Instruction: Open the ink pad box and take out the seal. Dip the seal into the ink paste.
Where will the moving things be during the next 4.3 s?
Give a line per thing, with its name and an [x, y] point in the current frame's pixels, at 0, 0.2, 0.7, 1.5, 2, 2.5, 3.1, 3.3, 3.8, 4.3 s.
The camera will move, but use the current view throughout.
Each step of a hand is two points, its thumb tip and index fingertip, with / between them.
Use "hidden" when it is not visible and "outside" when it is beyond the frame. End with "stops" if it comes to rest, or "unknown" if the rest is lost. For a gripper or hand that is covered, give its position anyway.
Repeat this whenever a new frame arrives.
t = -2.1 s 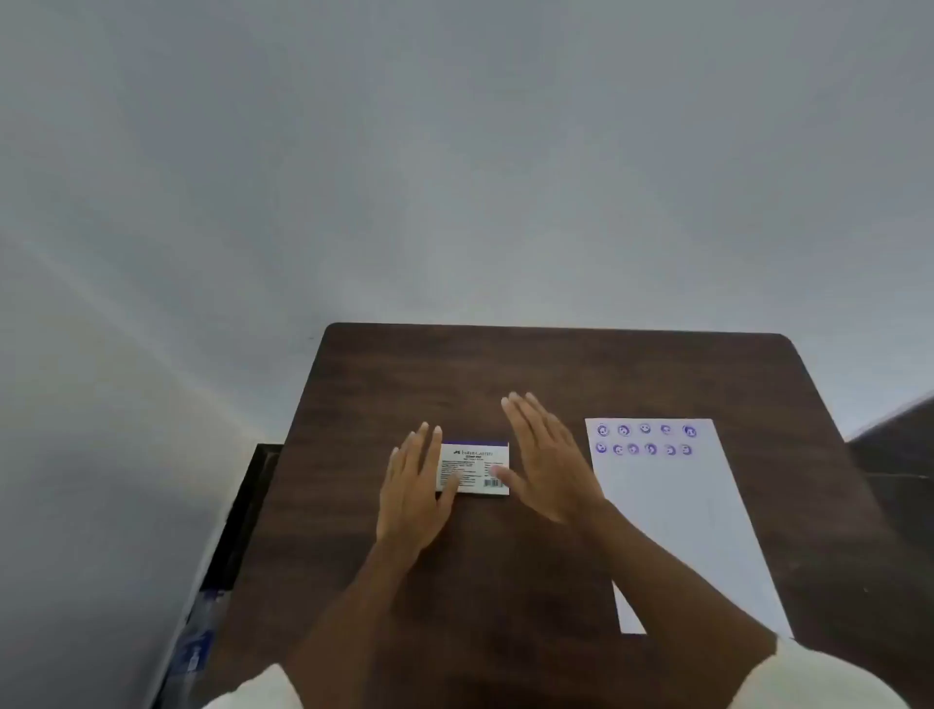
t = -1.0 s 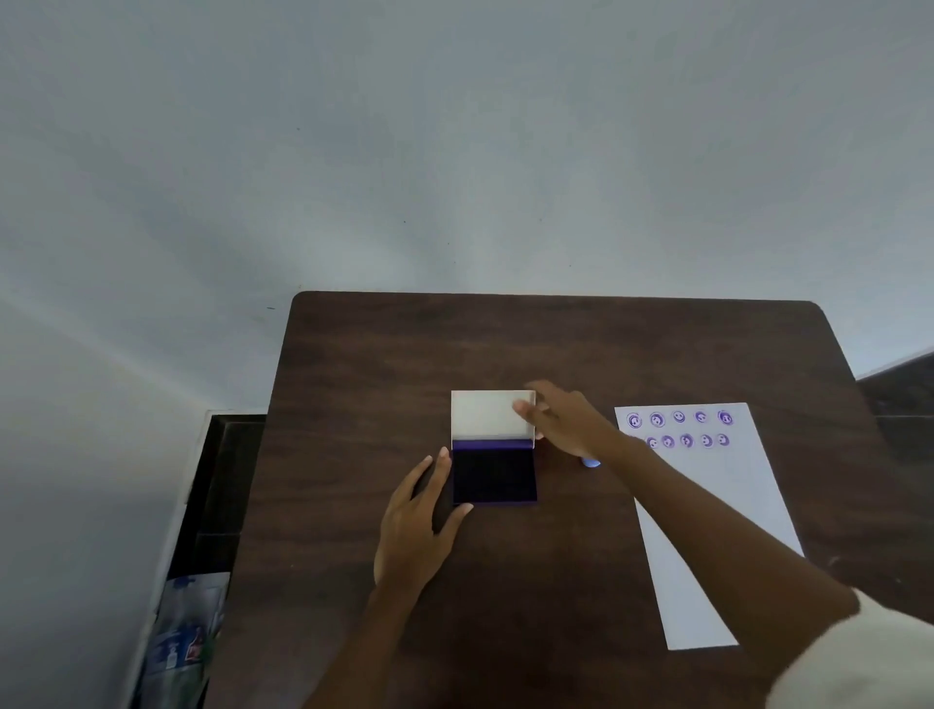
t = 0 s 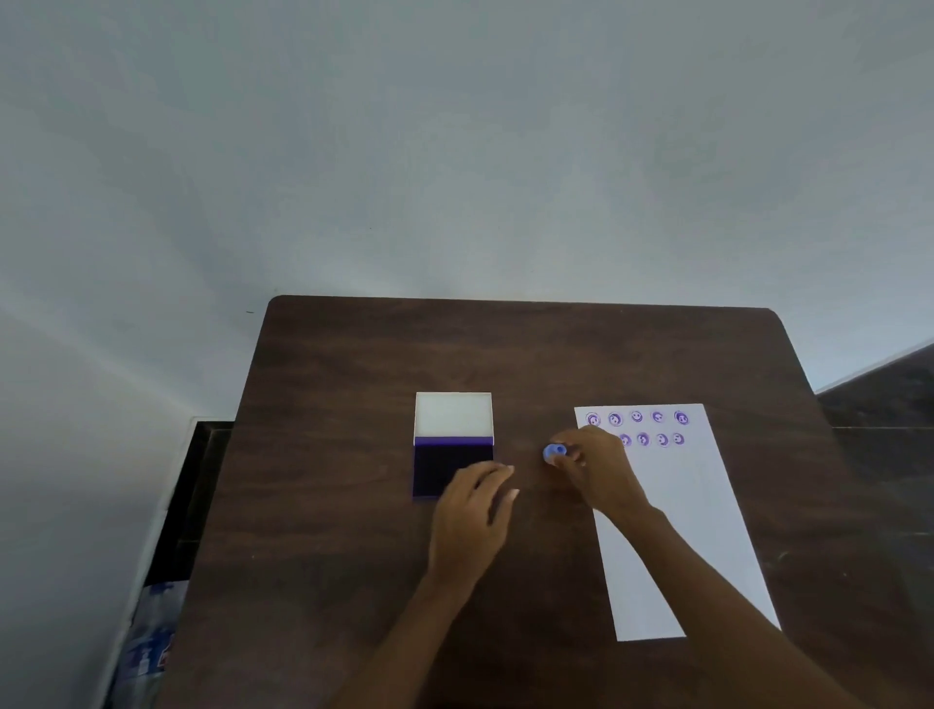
small blue seal stamp: [556, 452] [557, 460] [571, 453] [551, 457] [460, 468] [454, 468] [449, 467] [446, 469] [446, 468] [438, 464]
left hand: [513, 493]/[509, 467] [560, 476]/[542, 445] [552, 469]/[544, 458] [479, 479]/[446, 439] [443, 496]/[407, 459] [444, 494]/[411, 463] [443, 499]/[402, 450] stops
right hand: [552, 450]/[556, 454] [555, 457]/[558, 453] [580, 452]/[572, 446] [553, 455]/[554, 449] [469, 486]/[457, 463] [469, 485]/[451, 468] [460, 478]/[446, 460] [459, 489]/[444, 461] [456, 482]/[442, 458] [452, 486]/[434, 458]

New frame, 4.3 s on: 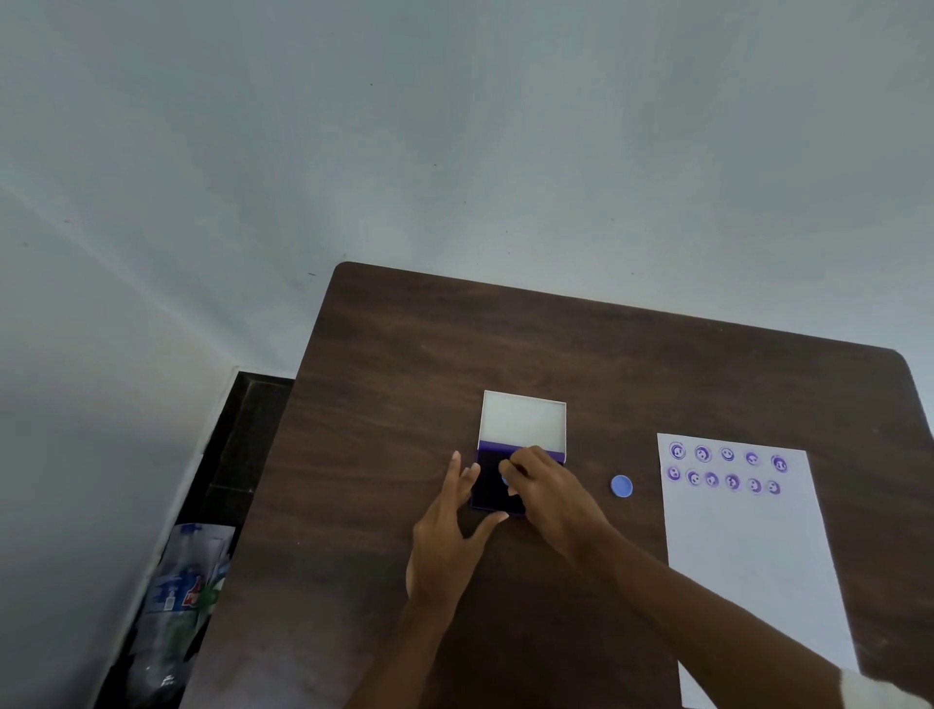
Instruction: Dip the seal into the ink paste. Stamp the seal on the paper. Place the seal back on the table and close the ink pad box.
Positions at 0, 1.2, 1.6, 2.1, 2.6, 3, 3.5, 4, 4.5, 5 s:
small blue seal stamp: [506, 478] [542, 497] [805, 534] [856, 513] [801, 491] [789, 489] [791, 489] [875, 494] [869, 574] [616, 505]
left hand: [505, 513]/[469, 458] [506, 515]/[468, 452] [613, 567]/[599, 514] [684, 565]/[667, 521] [681, 569]/[664, 531] [680, 571]/[663, 533] [685, 569]/[666, 531] [687, 570]/[668, 530] [559, 546]/[537, 489] [481, 520]/[439, 470]
right hand: [514, 502]/[498, 467] [541, 504]/[535, 485] [808, 541]/[785, 527] [852, 508]/[842, 504] [790, 500]/[796, 484] [790, 512]/[792, 486] [800, 509]/[794, 482] [863, 495]/[860, 487] [864, 572]/[858, 564] [617, 499]/[616, 492]

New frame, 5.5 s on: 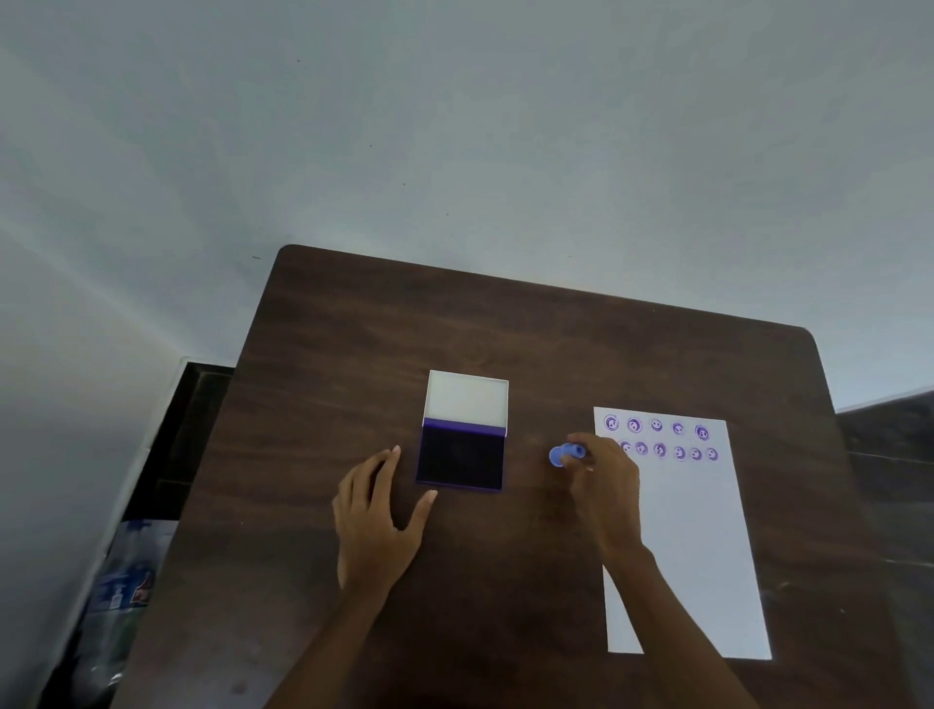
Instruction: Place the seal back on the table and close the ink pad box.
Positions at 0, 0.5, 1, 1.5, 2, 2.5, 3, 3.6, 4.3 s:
ink pad box with white hinged lid: [464, 430] [464, 430] [464, 430] [464, 430] [464, 430] [463, 429] [465, 453] stops
left hand: [430, 495]/[396, 452] [449, 499]/[395, 443] [458, 507]/[397, 444] [459, 507]/[396, 443] [420, 418]/[402, 392] [424, 401]/[412, 392] [407, 463]/[424, 425] [428, 482]/[425, 433] [435, 479]/[436, 439]
right hand: [573, 456]/[573, 462] [566, 454]/[566, 462] [559, 455]/[556, 456] [562, 464]/[566, 450] [522, 411]/[529, 399] [506, 411]/[512, 399] [521, 463]/[511, 436] [488, 485]/[495, 445] [488, 485]/[479, 449]

